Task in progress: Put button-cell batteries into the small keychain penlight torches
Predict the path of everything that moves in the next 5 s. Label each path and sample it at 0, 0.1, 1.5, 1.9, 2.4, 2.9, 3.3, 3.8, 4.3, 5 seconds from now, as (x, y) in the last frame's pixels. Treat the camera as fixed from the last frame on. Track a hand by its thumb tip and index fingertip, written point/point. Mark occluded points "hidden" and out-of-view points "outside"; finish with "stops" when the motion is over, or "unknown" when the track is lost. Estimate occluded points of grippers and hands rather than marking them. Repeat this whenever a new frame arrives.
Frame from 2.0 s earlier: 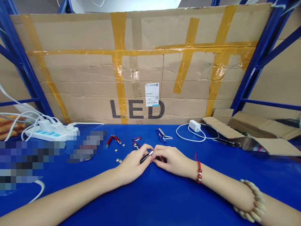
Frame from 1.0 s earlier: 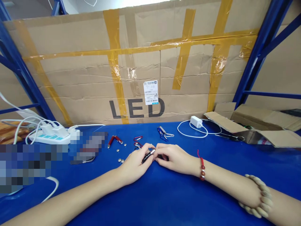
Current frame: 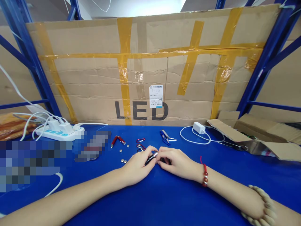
black keychain penlight: (151, 158) (151, 158) (152, 158) (151, 159) (152, 159) (152, 160) (152, 159) (148, 148) (148, 150) (147, 151)
left hand: (158, 158)/(160, 155) (158, 158)/(161, 154) (157, 159)/(160, 154) (157, 159)/(160, 155) (158, 160)/(161, 155) (157, 160)/(161, 155) (158, 159)/(161, 154) (152, 148)/(155, 146) (154, 148)/(156, 148) (154, 151)/(157, 150)
right hand: (160, 162)/(156, 165) (160, 162)/(156, 165) (160, 162)/(156, 164) (160, 162)/(156, 164) (161, 163)/(157, 165) (161, 163)/(157, 165) (161, 163)/(158, 165) (159, 162)/(156, 157) (157, 157)/(156, 156) (157, 155)/(155, 155)

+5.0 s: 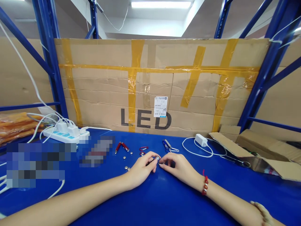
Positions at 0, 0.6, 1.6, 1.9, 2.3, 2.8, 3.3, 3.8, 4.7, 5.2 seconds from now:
black keychain penlight: (152, 160) (152, 161) (153, 161) (154, 160) (154, 161) (154, 161) (155, 163) (157, 166) (155, 163) (154, 161)
left hand: (159, 160)/(161, 160) (160, 160)/(161, 160) (160, 161)/(162, 159) (160, 161)/(162, 158) (161, 162)/(163, 159) (161, 162)/(163, 161) (160, 162)/(164, 162) (161, 167)/(169, 165) (160, 163)/(165, 162) (159, 161)/(163, 159)
right hand: (161, 165)/(159, 164) (164, 161)/(161, 158) (162, 160)/(160, 157) (164, 162)/(162, 158) (165, 157)/(162, 154) (164, 156)/(161, 157) (164, 161)/(163, 164) (163, 166)/(166, 174) (162, 159)/(160, 170) (161, 159)/(162, 167)

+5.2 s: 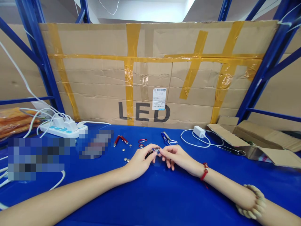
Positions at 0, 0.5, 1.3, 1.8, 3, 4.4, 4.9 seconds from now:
black keychain penlight: (152, 153) (152, 153) (152, 154) (152, 155) (154, 152) (155, 158) (154, 154)
left hand: (157, 152)/(161, 150) (158, 153)/(162, 152) (159, 153)/(162, 153) (160, 154)/(162, 154) (157, 152)/(161, 153) (158, 160)/(159, 162) (157, 156)/(162, 152)
right hand: (160, 150)/(160, 158) (160, 149)/(160, 158) (161, 150)/(160, 159) (160, 150)/(159, 161) (160, 150)/(162, 153) (159, 158)/(167, 163) (160, 151)/(164, 159)

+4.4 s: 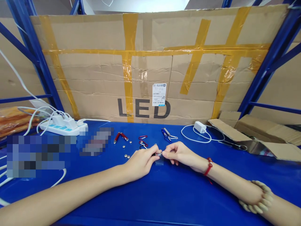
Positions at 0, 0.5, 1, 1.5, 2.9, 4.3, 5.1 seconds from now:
black keychain penlight: (156, 154) (154, 150) (152, 145) (150, 144) (152, 149) (151, 143) (151, 148)
left hand: (158, 156)/(159, 157) (158, 152)/(162, 148) (156, 145)/(159, 145) (153, 142)/(156, 144) (160, 151)/(155, 152) (153, 143)/(156, 144) (155, 147)/(156, 150)
right hand: (160, 154)/(168, 159) (160, 147)/(165, 155) (158, 146)/(159, 142) (154, 139)/(154, 142) (157, 151)/(164, 150) (155, 143)/(154, 140) (154, 145)/(159, 149)

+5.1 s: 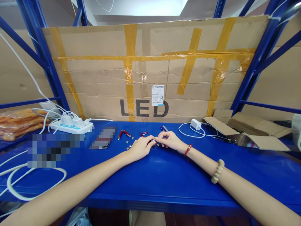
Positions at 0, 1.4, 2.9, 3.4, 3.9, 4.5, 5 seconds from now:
left hand: (155, 141)/(156, 144) (155, 139)/(156, 142) (156, 143)/(158, 143) (156, 143)/(158, 143) (158, 147)/(159, 147) stops

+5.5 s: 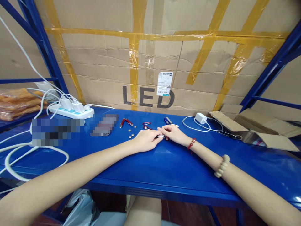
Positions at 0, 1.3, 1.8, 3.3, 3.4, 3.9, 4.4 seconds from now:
black keychain penlight: (159, 137) (158, 132) (156, 130) (155, 132) (155, 133) stops
left hand: (163, 137)/(163, 138) (162, 132)/(161, 138) (163, 129)/(158, 136) (160, 133)/(161, 134) (160, 134)/(162, 133) stops
right hand: (158, 128)/(164, 137) (162, 121)/(160, 130) (159, 124)/(159, 129) (158, 126)/(158, 129) stops

